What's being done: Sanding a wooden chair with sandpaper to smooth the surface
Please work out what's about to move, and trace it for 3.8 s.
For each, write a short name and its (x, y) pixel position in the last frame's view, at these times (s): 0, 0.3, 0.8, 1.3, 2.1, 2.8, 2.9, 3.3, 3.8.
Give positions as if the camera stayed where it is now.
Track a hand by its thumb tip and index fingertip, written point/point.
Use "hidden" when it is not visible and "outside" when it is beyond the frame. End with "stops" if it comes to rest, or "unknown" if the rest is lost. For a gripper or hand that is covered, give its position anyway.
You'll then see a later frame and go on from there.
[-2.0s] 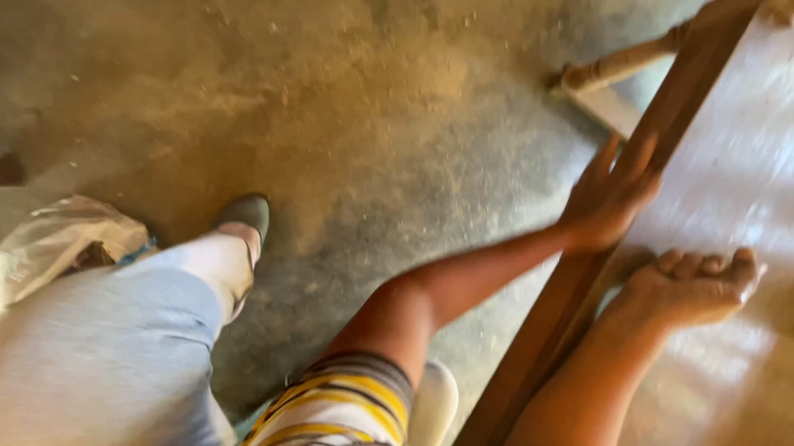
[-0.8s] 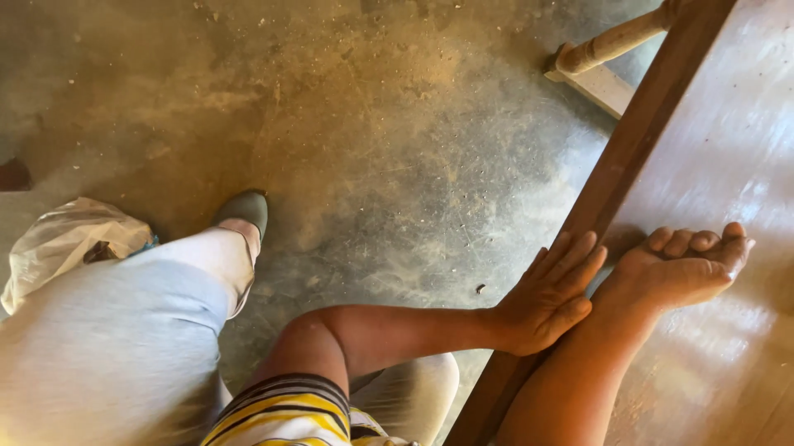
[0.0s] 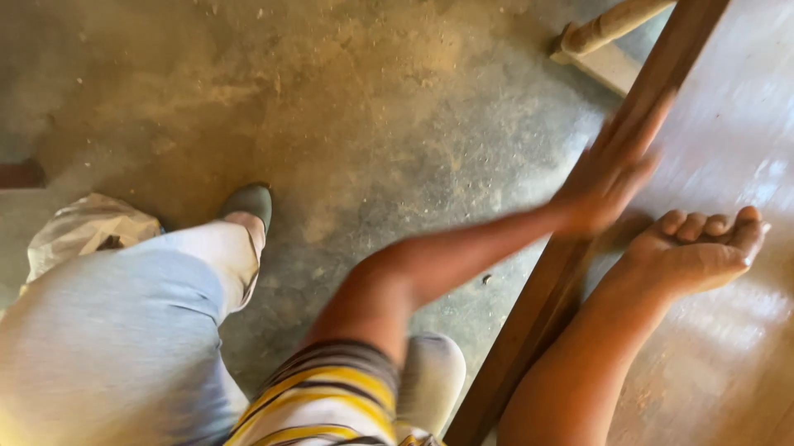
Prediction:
left hand: (654, 158)/(667, 97) (645, 163)/(628, 115) (623, 172)/(623, 124) (621, 172)/(620, 121) (645, 167)/(654, 113) (572, 298)/(586, 241) (598, 261)/(614, 206) (521, 341)/(529, 293) (566, 301)/(584, 268)
right hand: (765, 232)/(756, 217) (760, 235)/(753, 222) (765, 236)/(756, 219) (763, 232)/(758, 209) (761, 229)/(754, 213) (759, 224)/(754, 213) (765, 222)/(758, 211) (592, 216)/(669, 145) (714, 163)/(698, 183)

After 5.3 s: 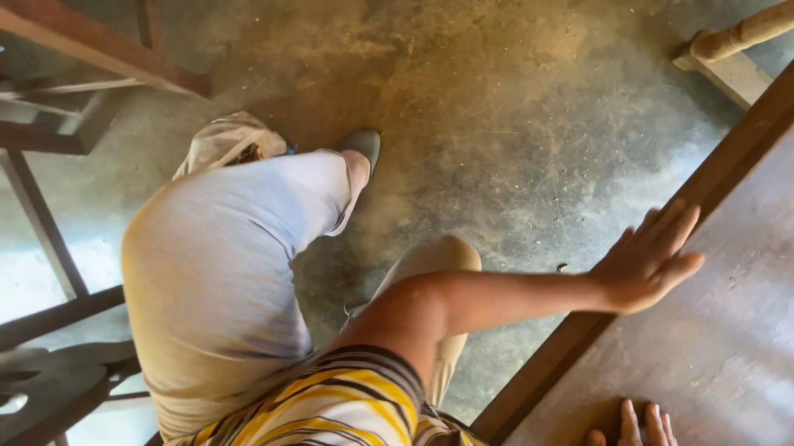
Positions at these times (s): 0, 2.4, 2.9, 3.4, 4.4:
larger worn orange sandpaper piece: hidden hidden hidden (250, 147) (723, 163)
left hand: (700, 254)/(698, 201) (203, 208)/(203, 212) (194, 211)/(192, 206) (212, 115)/(227, 112) (746, 196)/(728, 175)

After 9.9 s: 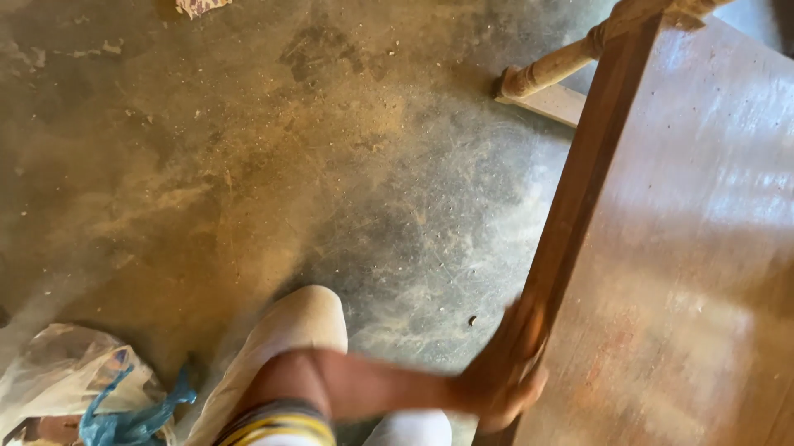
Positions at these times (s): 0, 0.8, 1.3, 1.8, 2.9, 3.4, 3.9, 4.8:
larger worn orange sandpaper piece: hidden (560, 306) (525, 323) (501, 409) (540, 336) (544, 346) (554, 326) outside
left hand: (542, 374)/(543, 319) (611, 326)/(607, 323) (552, 335)/(559, 323) (535, 445)/(531, 406) (567, 356)/(552, 310) (562, 365)/(549, 330) (567, 338)/(561, 307) outside

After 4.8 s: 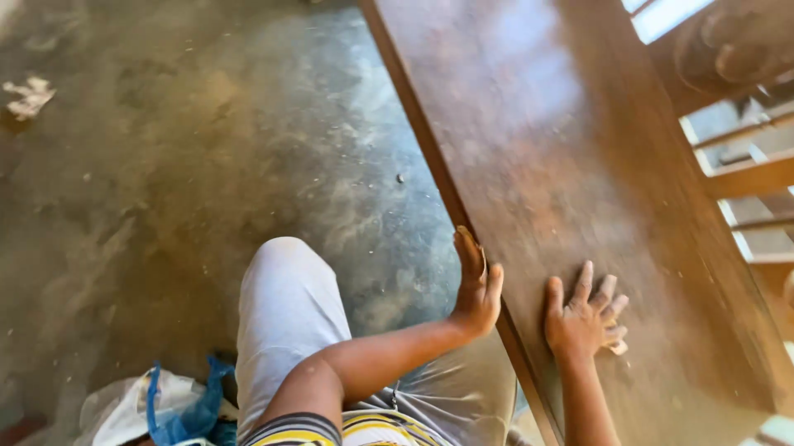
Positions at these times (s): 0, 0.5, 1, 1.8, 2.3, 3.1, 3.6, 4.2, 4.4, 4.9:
larger worn orange sandpaper piece: (475, 254) (441, 194) (423, 161) (432, 175) (416, 175) (397, 115) (408, 86) (463, 183) (494, 230) (508, 252)
small worn sandpaper piece with brown patches: (617, 344) (617, 344) (617, 344) (617, 344) (617, 344) (617, 344) (617, 344) (603, 314) (614, 266) (608, 264)
left hand: (491, 251)/(465, 221) (458, 194)/(435, 163) (447, 166)/(420, 135) (460, 195)/(455, 164) (434, 187)/(412, 160) (402, 101)/(389, 96) (458, 104)/(444, 78) (486, 215)/(492, 191) (513, 267)/(514, 256) (519, 296)/(533, 278)
right hand: (554, 286)/(597, 269) (539, 266)/(579, 245) (534, 268)/(569, 245) (537, 267)/(567, 245) (537, 269)/(565, 247) (538, 267)/(565, 245) (534, 268)/(538, 256) (589, 325)/(628, 313) (611, 281)/(616, 283) (609, 272)/(614, 266)

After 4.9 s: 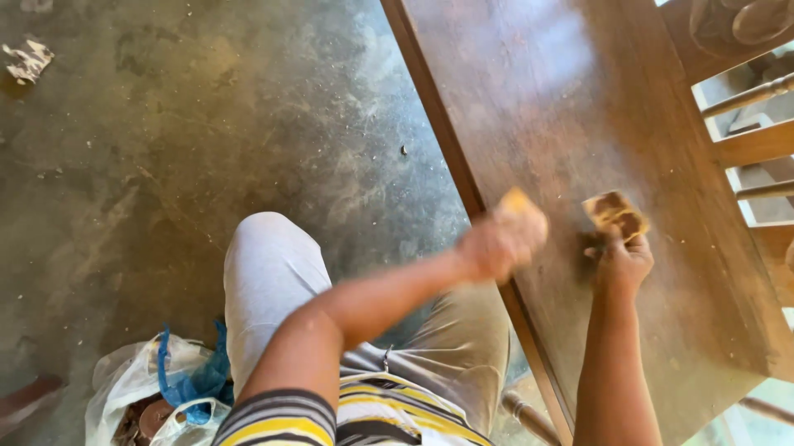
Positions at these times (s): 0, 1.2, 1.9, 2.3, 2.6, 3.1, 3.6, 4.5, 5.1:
larger worn orange sandpaper piece: (516, 204) (411, 73) (446, 165) (450, 147) (429, 58) (475, 70) (468, 33) (526, 241) hidden
small worn sandpaper piece with brown patches: (617, 217) (621, 202) (594, 189) (603, 192) (627, 208) (630, 211) (632, 169) stops
left hand: (526, 248)/(541, 231) (429, 90)/(410, 68) (473, 168)/(445, 147) (485, 174)/(460, 137) (482, 93)/(458, 53) (510, 121)/(509, 84) (462, 58)/(466, 26) (587, 153)/(580, 154) (601, 133)/(601, 141)
right hand: (617, 227)/(622, 222) (608, 211)/(647, 203) (598, 208)/(611, 197) (608, 210)/(623, 194) (628, 217)/(663, 214) (633, 221)/(665, 218) (654, 219)/(692, 220) (540, 250)/(557, 260) (510, 213)/(520, 234)

